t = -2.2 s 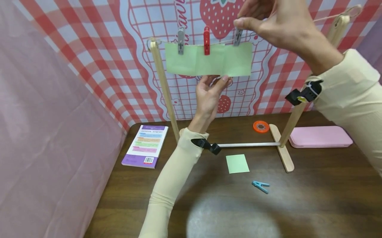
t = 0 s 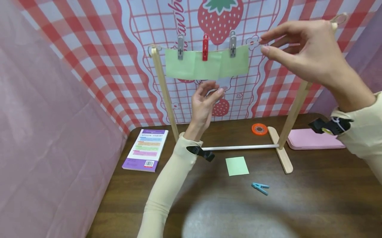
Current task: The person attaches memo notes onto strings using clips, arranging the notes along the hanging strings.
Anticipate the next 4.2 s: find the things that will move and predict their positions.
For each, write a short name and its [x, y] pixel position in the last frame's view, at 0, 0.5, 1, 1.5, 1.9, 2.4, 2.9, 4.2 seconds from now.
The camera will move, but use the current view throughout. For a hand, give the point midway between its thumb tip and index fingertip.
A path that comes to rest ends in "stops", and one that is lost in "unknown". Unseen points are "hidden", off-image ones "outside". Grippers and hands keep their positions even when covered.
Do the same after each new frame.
left hand: [218, 88] [219, 105] [217, 126] [218, 143] [219, 152] [225, 158] [230, 159] [232, 162]
right hand: [263, 47] [273, 81] [277, 115] [276, 139] [275, 153] [268, 168] [261, 182] [263, 191]

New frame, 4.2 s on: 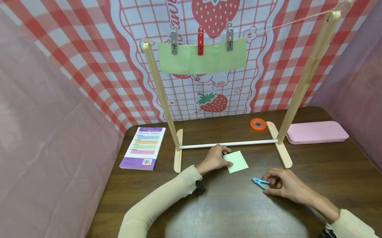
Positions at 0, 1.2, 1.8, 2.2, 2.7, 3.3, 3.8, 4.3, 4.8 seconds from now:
green memo note: [236, 161] [236, 163] [237, 160] [237, 158] [236, 149] [238, 137] [241, 119] [245, 96] [245, 79]
blue clothespin: [260, 182] [262, 177] [263, 173] [262, 169] [261, 156] [260, 128] [265, 95] [265, 69] [265, 44]
left hand: [231, 158] [230, 157] [229, 157] [228, 155] [227, 149] [229, 139] [231, 124] [234, 103] [235, 89]
right hand: [263, 187] [264, 177] [264, 173] [262, 168] [259, 156] [259, 127] [264, 93] [268, 66] [268, 39]

